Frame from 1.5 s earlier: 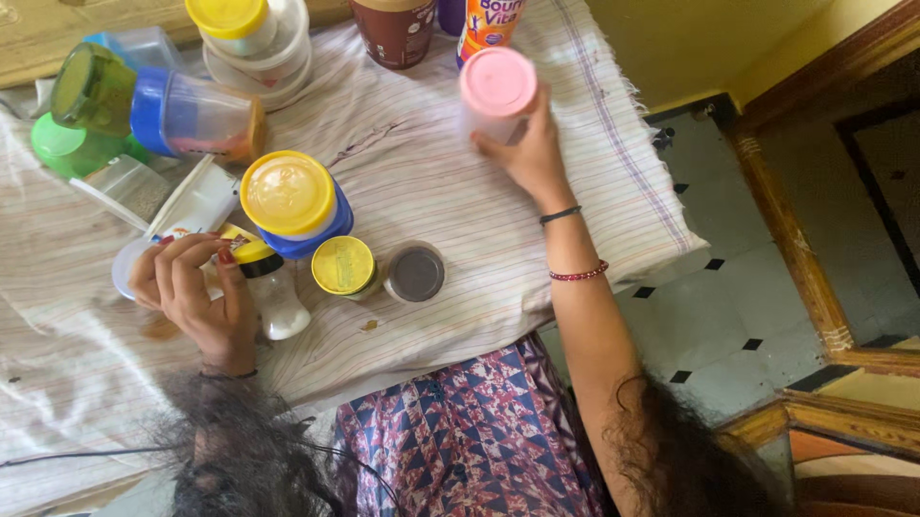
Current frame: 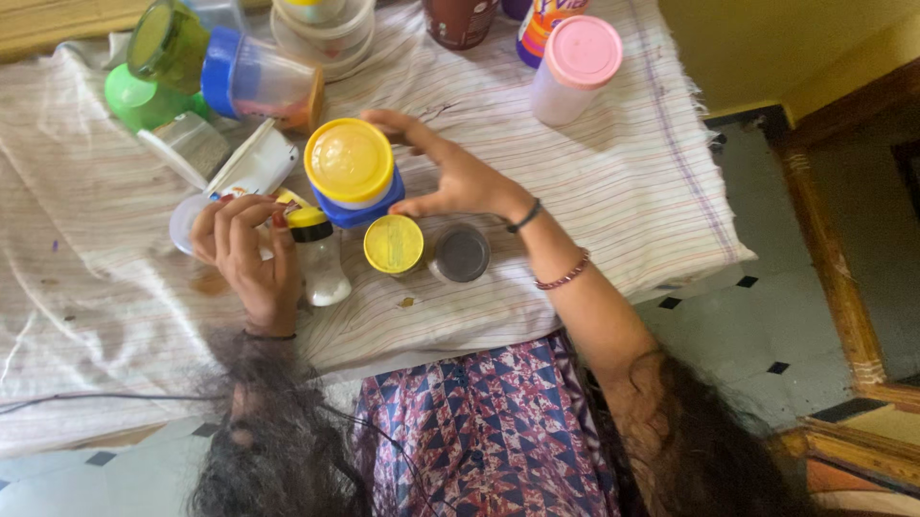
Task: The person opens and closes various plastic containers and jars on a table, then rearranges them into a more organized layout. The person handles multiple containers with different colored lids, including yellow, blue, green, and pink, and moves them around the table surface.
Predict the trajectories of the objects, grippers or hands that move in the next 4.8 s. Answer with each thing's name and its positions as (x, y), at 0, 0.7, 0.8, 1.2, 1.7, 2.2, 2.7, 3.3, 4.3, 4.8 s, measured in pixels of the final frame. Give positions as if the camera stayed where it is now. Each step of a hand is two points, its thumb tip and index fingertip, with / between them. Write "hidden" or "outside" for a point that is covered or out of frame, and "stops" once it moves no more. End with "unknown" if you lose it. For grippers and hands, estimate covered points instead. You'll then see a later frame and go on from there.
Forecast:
purplish container with square blue lid: (362, 198) (390, 112) (392, 105) (474, 53) (485, 49) (489, 44) (480, 35) stops
small translucent tub with yellow lid: (349, 164) (343, 162) (340, 176) (318, 155) stops
blue-lidded container with orange-brown contents: (262, 82) (262, 82) (262, 82) (262, 82) (262, 82) (262, 82) (262, 82) (262, 82) (497, 99) (508, 98)
left hand: (278, 210)/(277, 205) (279, 207)/(278, 201) (282, 208)/(278, 201) (277, 206)/(277, 202) (275, 207)/(278, 203) (277, 209)/(278, 204) (270, 218)/(277, 204) (265, 218)/(276, 204) stops
right hand: (395, 217)/(372, 116) (400, 172)/(379, 99) (400, 165)/(385, 89) (436, 94)/(494, 41) (453, 82)/(516, 32) (464, 90)/(509, 36) (445, 103)/(454, 71) (357, 124)/(357, 78) (456, 151)/(545, 80) (463, 154)/(556, 91)

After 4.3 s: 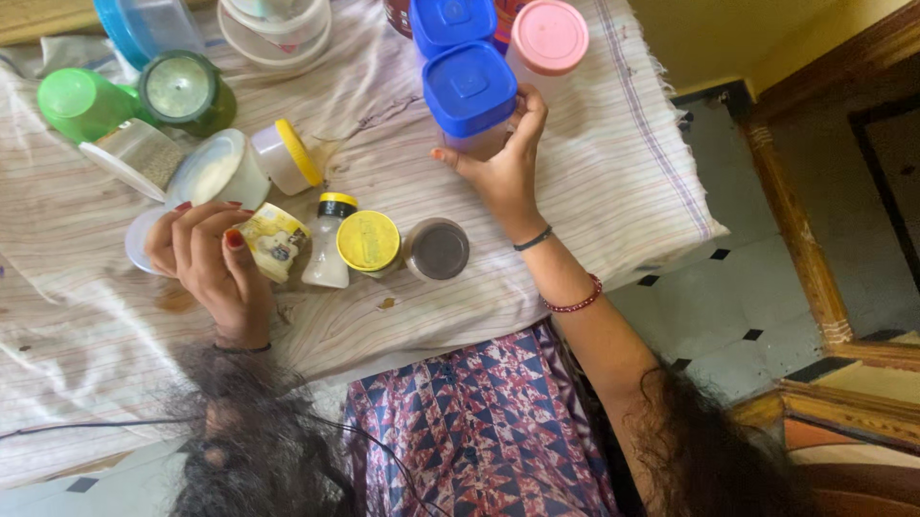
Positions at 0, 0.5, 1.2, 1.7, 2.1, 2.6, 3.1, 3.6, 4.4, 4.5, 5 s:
white printed bowl with clear lid: (218, 172) (218, 172) (218, 172) (218, 172) (218, 172) (218, 172) (218, 172) (218, 172) (223, 176) (212, 157) (397, 44)
left hand: (231, 231)/(245, 213) (230, 228)/(244, 214) (230, 229)/(245, 215) (234, 229)/(245, 216) (237, 219)/(242, 215) (235, 218)/(241, 215) (225, 232)/(237, 216) (214, 231)/(228, 215) (204, 238)/(167, 212) (204, 238)/(162, 211) (208, 236)/(179, 209)
right hand: (432, 154)/(518, 80) (439, 156)/(529, 91) (440, 157)/(527, 89) (439, 156)/(523, 92) (442, 155)/(525, 91) (440, 152)/(526, 84) (440, 154)/(537, 87) (322, 161)/(311, 130) (261, 183)/(211, 153) (261, 177)/(209, 132) (425, 104)/(436, 47)

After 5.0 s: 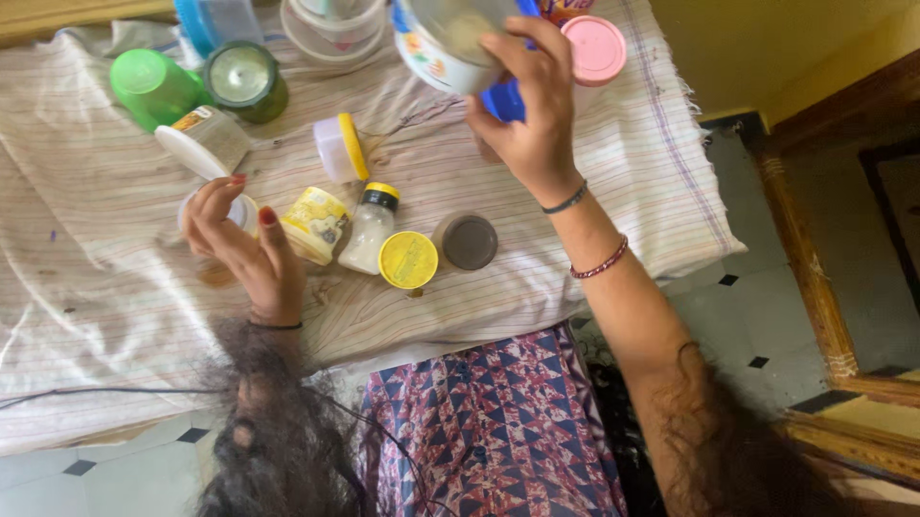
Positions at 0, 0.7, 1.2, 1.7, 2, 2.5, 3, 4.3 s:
white printed bowl with clear lid: (453, 40) (664, 93) (666, 94) (656, 100) (623, 122) (595, 142) (588, 147) (588, 147)
right hand: (475, 98)/(495, 43) (632, 137)/(680, 124) (638, 134)/(674, 118) (632, 141)/(681, 121) (610, 163)/(659, 134) (592, 175)/(613, 145) (617, 170)/(619, 155) (668, 156)/(655, 155)

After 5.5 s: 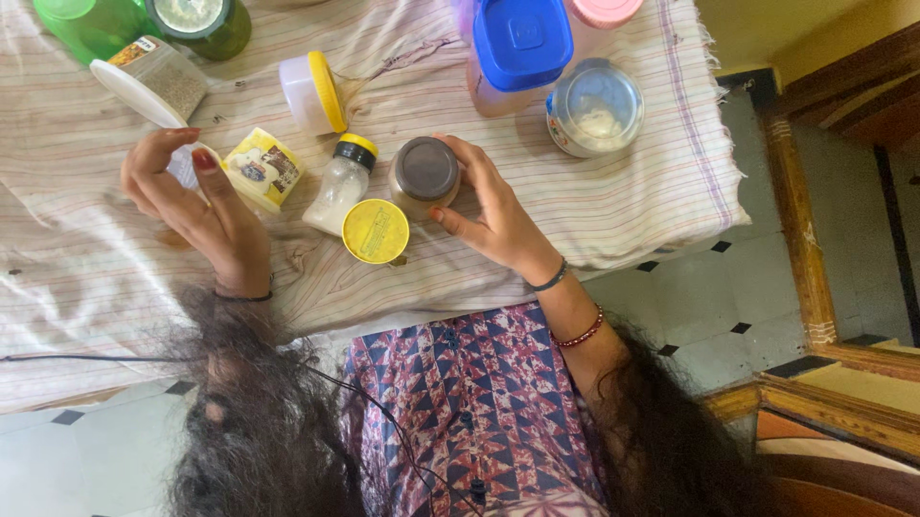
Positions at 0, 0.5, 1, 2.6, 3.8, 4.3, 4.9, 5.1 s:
left hand: (202, 151)/(190, 135) (194, 148)/(155, 119) (195, 145)/(190, 115) (203, 146)/(188, 117) stops
right hand: (431, 218)/(443, 137) (424, 215)/(440, 136) (440, 198)/(461, 139) unknown

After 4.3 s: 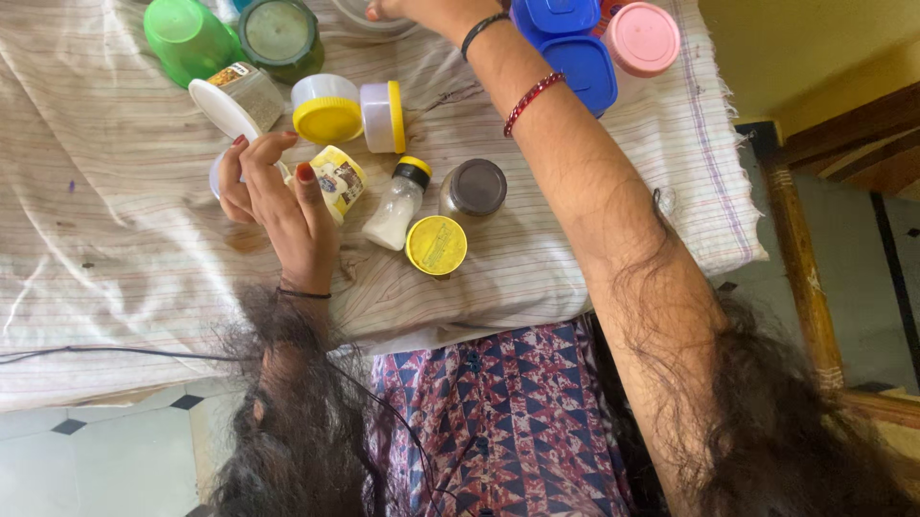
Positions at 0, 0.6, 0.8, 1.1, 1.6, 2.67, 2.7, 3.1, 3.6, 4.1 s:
stack of translucent white round tubs: (371, 16) (369, 6) outside (387, 5) (410, 15) (422, 10) (421, 9) (438, 23) (438, 23) hidden
left hand: (305, 163)/(289, 135) (306, 165)/(285, 134) (305, 167)/(285, 135) (303, 168)/(286, 137) (303, 169)/(285, 139) (300, 168)/(284, 138) (299, 169)/(284, 138) (296, 169)/(282, 138) (302, 173)/(287, 143) (263, 165)/(245, 149)
right hand: (373, 5)/(401, 4) (411, 4)/(411, 3) (413, 8)/outside outside (445, 2)/(440, 14) outside outside (422, 26)/(437, 6) (514, 193)/(470, 123) (482, 241)/(466, 162)

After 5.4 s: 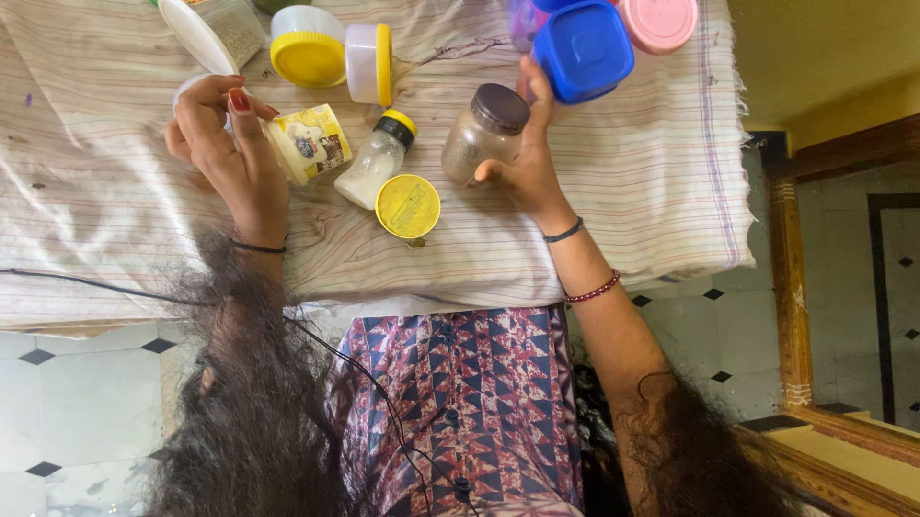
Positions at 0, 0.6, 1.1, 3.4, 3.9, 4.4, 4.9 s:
glass jar with dark brown lid: (484, 135) (468, 166) (482, 174) (472, 5) (481, 4) stops
yellow printed cup with cream lid: (309, 144) (309, 144) (309, 144) (309, 144) (294, 149) (472, 50) (497, 60)
left hand: (238, 92)/(240, 78) (237, 96)/(242, 82) (234, 99)/(237, 79) (222, 92)/(234, 74) (184, 99)/(188, 68) (194, 98)/(199, 65) (197, 96)/(202, 68)
right hand: (480, 175)/(524, 74) (496, 164)/(495, 117) (476, 203)/(509, 141) (455, 33)/(480, 7) (315, 179)/(249, 109) (474, 85)/outside (490, 112)/(510, 15)

